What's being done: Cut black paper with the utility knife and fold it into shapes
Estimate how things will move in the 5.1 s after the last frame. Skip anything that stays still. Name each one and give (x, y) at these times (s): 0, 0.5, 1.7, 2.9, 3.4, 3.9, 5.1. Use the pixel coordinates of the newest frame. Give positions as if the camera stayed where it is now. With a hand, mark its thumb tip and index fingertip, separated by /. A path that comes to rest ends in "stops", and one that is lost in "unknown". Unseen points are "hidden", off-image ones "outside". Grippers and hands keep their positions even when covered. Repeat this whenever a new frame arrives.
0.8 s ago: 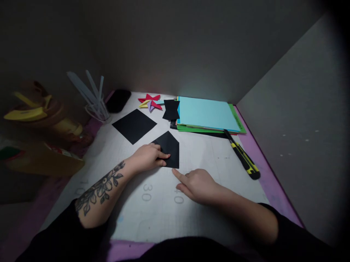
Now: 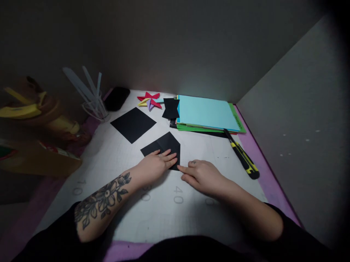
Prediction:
left hand: (166, 167)/(177, 162) (167, 166)/(177, 162) (169, 164)/(174, 150) (166, 164)/(169, 144) (151, 166)/(167, 151) (160, 178)/(174, 167) (153, 162)/(156, 150)
right hand: (183, 175)/(179, 166) (183, 158)/(180, 150) (175, 155)/(179, 150) (178, 167)/(178, 158) (178, 168)/(177, 158) (176, 149)/(181, 145) (177, 153)/(181, 143)

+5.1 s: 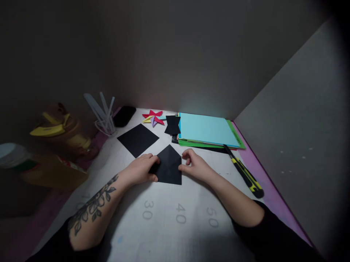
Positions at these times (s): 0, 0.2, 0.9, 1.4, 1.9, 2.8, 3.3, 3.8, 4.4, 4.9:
folded black paper: (167, 166) (167, 164) (171, 146) (176, 150) (178, 149) (168, 156) (173, 155) (175, 156) stops
left hand: (156, 177)/(159, 165) (158, 174)/(159, 161) (166, 157)/(161, 146) (166, 161)/(168, 151) (161, 156)/(161, 157) (172, 189)/(175, 170) (180, 212)/(171, 179) (183, 219)/(172, 182) (183, 218)/(171, 181) (178, 200)/(171, 182)
right hand: (179, 168)/(183, 158) (176, 165)/(178, 154) (176, 169)/(185, 145) (192, 154)/(193, 153) (187, 155)/(189, 146) (168, 179)/(164, 159) (158, 163)/(159, 151) (158, 165)/(157, 157) (160, 166)/(156, 156) (168, 183)/(161, 170)

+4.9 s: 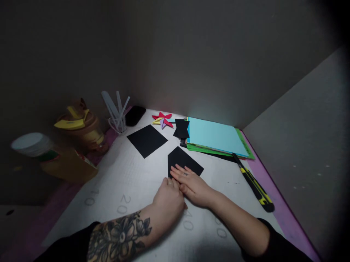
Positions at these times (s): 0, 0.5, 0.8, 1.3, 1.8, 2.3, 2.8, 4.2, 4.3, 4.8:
folded black paper: (183, 162) (183, 162) (178, 173) (179, 176) (179, 177) (178, 167) (181, 165) (179, 162) stops
left hand: (185, 205)/(178, 185) (182, 209)/(174, 190) (174, 179)/(180, 168) (174, 201)/(179, 168) (174, 212)/(181, 168) (172, 183)/(180, 160) (178, 187)/(179, 165) (181, 191)/(184, 179) (177, 189)/(183, 178) (187, 214)/(189, 184)
right hand: (177, 186)/(169, 173) (176, 192)/(169, 173) (177, 211)/(165, 197) (188, 211)/(181, 193) (201, 188)/(197, 182) (196, 197)/(188, 189) (198, 190)/(190, 185) (187, 162)/(188, 163) (187, 162)/(188, 163) (194, 173)/(195, 174)

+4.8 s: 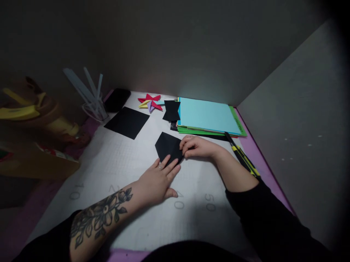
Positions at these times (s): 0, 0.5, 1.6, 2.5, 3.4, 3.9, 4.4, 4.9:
left hand: (178, 196)/(180, 168) (177, 179)/(176, 159) (176, 178)/(172, 160) (161, 170)/(163, 169) (164, 172)/(165, 159) (166, 178)/(170, 171) (164, 180)/(172, 172) (166, 182)/(175, 169)
right hand: (184, 156)/(185, 158) (176, 147)/(181, 151) (174, 144)/(175, 146) (175, 145)/(176, 143) (169, 162)/(168, 164) (177, 154)/(176, 153) (175, 144)/(177, 145) (174, 145)/(175, 145)

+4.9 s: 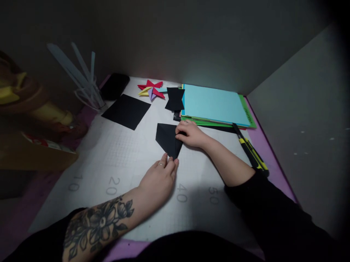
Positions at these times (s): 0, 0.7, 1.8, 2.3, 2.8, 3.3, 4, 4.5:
left hand: (168, 174)/(176, 161) (168, 174)/(176, 162) (174, 176)/(175, 160) (179, 177)/(176, 155) (180, 179)/(175, 156) (179, 178)/(174, 156) (181, 179)/(176, 157) (183, 183)/(176, 157)

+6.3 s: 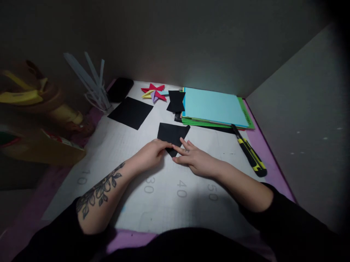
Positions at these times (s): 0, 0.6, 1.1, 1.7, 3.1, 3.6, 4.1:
folded black paper: (172, 136) (173, 136) (173, 136) (173, 136) (172, 136) (170, 137) (161, 148)
left hand: (163, 150)/(175, 146) (172, 163)/(176, 148) (176, 178)/(175, 159) (175, 177)/(175, 160) (173, 173)/(174, 158) (174, 173)/(171, 162) (168, 181)/(168, 169)
right hand: (186, 160)/(172, 161) (190, 159)/(179, 165) (189, 159)/(175, 157) (189, 155)/(175, 151) (195, 144)/(180, 135) (196, 142)/(188, 127) (177, 162)/(167, 150)

